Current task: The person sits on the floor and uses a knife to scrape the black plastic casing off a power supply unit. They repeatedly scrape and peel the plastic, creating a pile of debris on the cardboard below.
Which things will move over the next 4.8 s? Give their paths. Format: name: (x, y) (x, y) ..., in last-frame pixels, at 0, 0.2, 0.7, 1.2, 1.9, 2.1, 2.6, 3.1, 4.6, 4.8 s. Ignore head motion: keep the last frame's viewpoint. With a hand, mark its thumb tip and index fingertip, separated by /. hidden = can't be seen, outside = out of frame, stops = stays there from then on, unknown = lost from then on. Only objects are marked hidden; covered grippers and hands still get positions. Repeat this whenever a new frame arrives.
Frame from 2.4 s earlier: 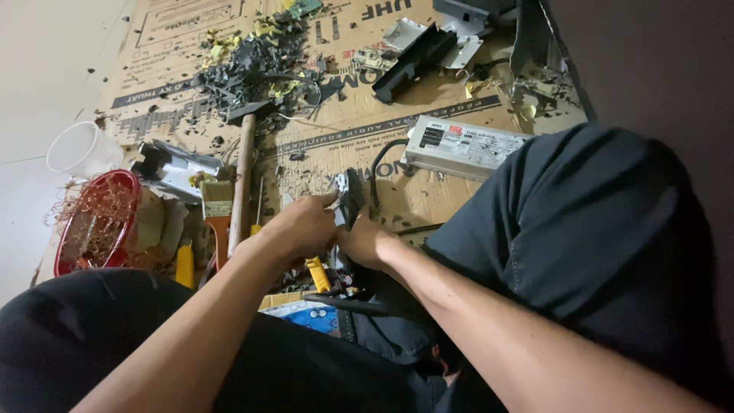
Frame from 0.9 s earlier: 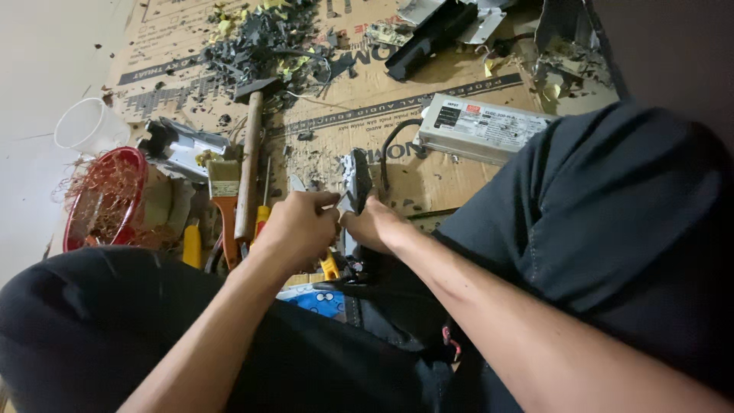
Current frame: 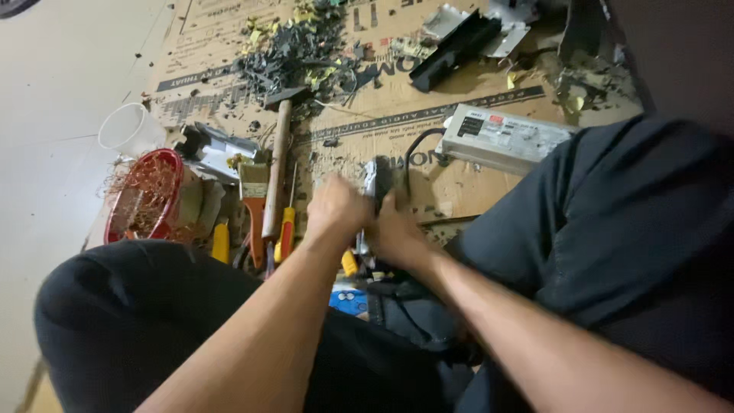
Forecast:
dark grey coated power supply board: (374, 193) (376, 198) (377, 194) (378, 191) (374, 191) (377, 187) (380, 189) (381, 178) (370, 203) (389, 200)
left hand: (356, 202)/(357, 202) (357, 203)/(358, 206) (363, 196)/(371, 191) (366, 194)/(372, 186) (366, 196)/(371, 188) (367, 189)/(372, 182) (366, 195)/(373, 180) (362, 196)/(365, 193) (342, 224)/(316, 223) (336, 221)/(310, 209)
right hand: (356, 226)/(386, 194) (362, 207)/(391, 190) (361, 217)/(394, 188) (367, 210)/(395, 191) (365, 213)/(394, 189) (363, 211)/(393, 188) (357, 214)/(389, 190) (358, 224)/(392, 189) (371, 210)/(381, 202) (393, 211)/(421, 209)

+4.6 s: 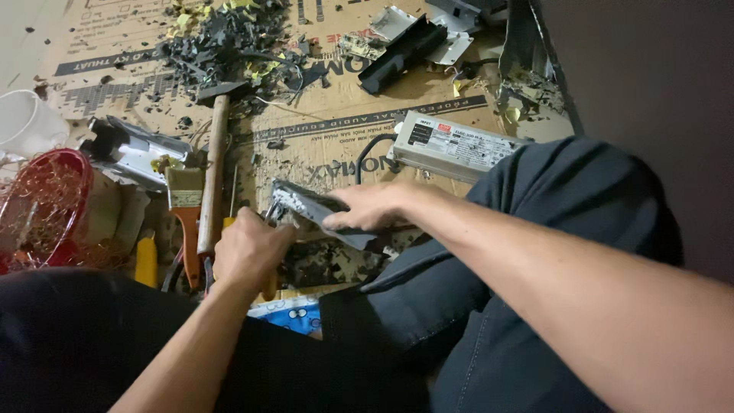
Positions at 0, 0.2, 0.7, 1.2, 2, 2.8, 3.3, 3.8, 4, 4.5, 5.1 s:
dark grey coated power supply board: (321, 213) (341, 208) (322, 198) (335, 198) (334, 212) (332, 210) stops
yellow-handled knife: (271, 281) (271, 281) (263, 219) (268, 219) (245, 242) (218, 238) (217, 244) (215, 241) (230, 244) (226, 245) (232, 245)
small metal pliers: (273, 216) (289, 221) (302, 247) stops
left hand: (292, 236)/(262, 236) (284, 234)/(255, 220) (278, 232)/(260, 222) (278, 217)/(271, 219) (298, 205)/(280, 224) (289, 207)/(274, 222) (295, 212)/(275, 230) (288, 208)/(269, 226) (299, 212)/(281, 230) (300, 206)/(280, 226) (306, 211)/(285, 233)
right hand: (322, 222)/(333, 212) (345, 220)/(374, 217) (344, 233)/(339, 191) (360, 234)/(351, 197) (361, 242)/(352, 207) (363, 234)/(354, 216) stops

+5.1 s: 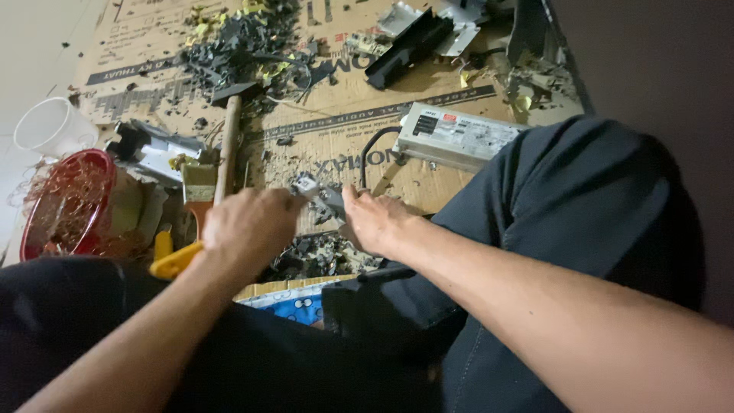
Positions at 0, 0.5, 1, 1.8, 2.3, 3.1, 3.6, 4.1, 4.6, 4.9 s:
left hand: (303, 198)/(285, 221) (294, 203)/(281, 216) (299, 204)/(291, 219) (307, 197)/(294, 215) (293, 198)/(286, 211) (302, 196)/(284, 219) (302, 200)/(283, 226) (308, 200)/(291, 223) (287, 188)/(273, 213) (288, 202)/(278, 224)

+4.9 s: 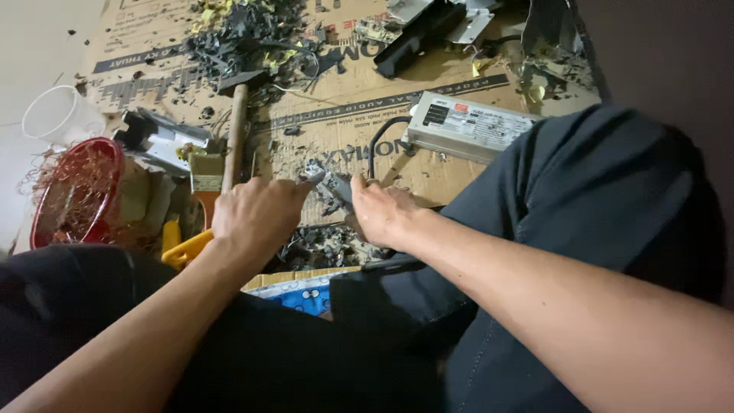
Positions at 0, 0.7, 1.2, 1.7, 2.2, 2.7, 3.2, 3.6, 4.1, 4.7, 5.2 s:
yellow-handled knife: (242, 218) (236, 213) (238, 213) (238, 214) (232, 214) (228, 213) (229, 211) (234, 213) (240, 216) (225, 213) (236, 227)
left hand: (298, 192)/(287, 215) (295, 170)/(277, 202) (294, 172)/(280, 202) (293, 172)/(280, 200) (288, 183)/(275, 205) (292, 185)/(275, 208) (306, 185)/(283, 210) (299, 186)/(282, 207) (302, 175)/(281, 198) (296, 184)/(276, 202) (311, 196)/(284, 223)

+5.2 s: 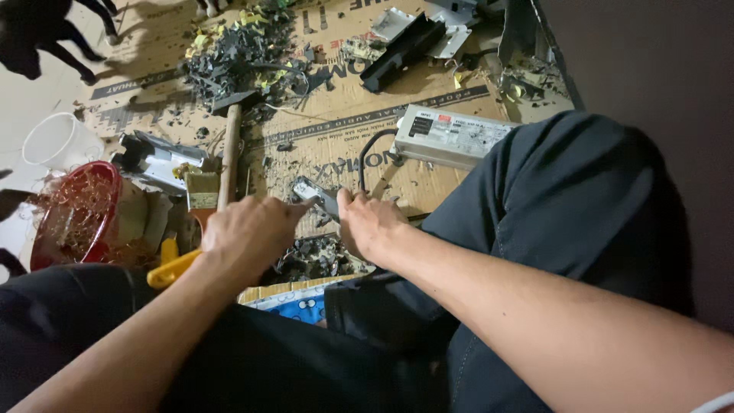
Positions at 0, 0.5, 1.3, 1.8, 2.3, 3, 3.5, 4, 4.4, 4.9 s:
dark grey coated power supply board: (325, 202) (328, 197) (333, 189) (332, 200) (334, 198) (330, 200) (331, 200) (333, 201) (332, 197) (330, 205)
yellow-handled knife: (232, 241) (243, 239) (257, 215) (252, 220) stops
small metal pliers: (271, 244) (271, 244) (271, 244) (268, 213) (308, 221) (310, 222) (311, 223) hidden hidden hidden
left hand: (303, 208)/(278, 235) (310, 205)/(293, 228) (268, 236)/(256, 235) (277, 234)/(268, 238) (312, 229)/(322, 228) (305, 202)/(319, 206) (323, 224)/(330, 220) (319, 222)/(329, 220) (325, 227)/(333, 223) (315, 201)/(322, 199)
right hand: (360, 223)/(354, 210) (356, 226)/(350, 198) (319, 215)/(361, 196) (313, 233)/(364, 194) (330, 227)/(367, 190) (341, 192)/(370, 189) (352, 184)/(364, 202) (333, 223)/(363, 194) (337, 224)/(363, 200) (320, 241)/(362, 203)

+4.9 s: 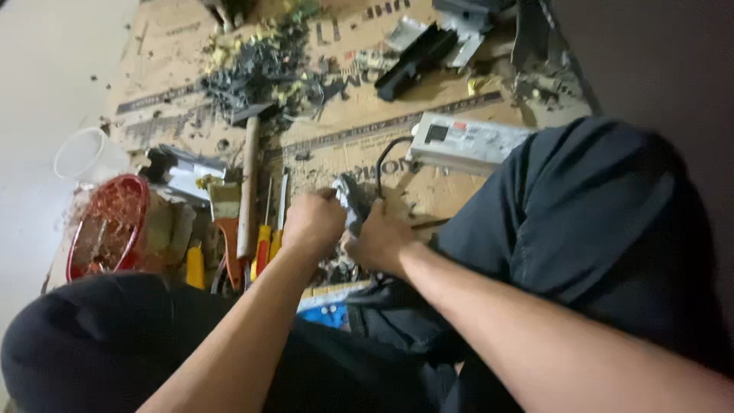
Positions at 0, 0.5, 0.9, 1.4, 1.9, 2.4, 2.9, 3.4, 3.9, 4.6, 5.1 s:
dark grey coated power supply board: (351, 208) (353, 201) (354, 203) (353, 201) (353, 200) (354, 200) (353, 198) (354, 193) (353, 195) (352, 188) (352, 198)
left hand: (337, 204)/(343, 201) (345, 217)/(351, 215) (345, 205)/(351, 199) (346, 225)/(353, 214) (349, 210)/(354, 204) (346, 218)/(351, 214) (348, 220)/(360, 209) (354, 208)/(361, 203) (345, 212)/(355, 206) (357, 216)/(352, 216) (340, 198)/(345, 198)
right hand: (341, 244)/(382, 206) (345, 237)/(383, 205) (336, 224)/(376, 203) (367, 191)/(376, 214) (356, 215)/(382, 204) (334, 232)/(375, 206) (346, 224)/(376, 198) (358, 207)/(388, 190) (353, 233)/(381, 194) (346, 231)/(384, 198) (345, 234)/(381, 197)

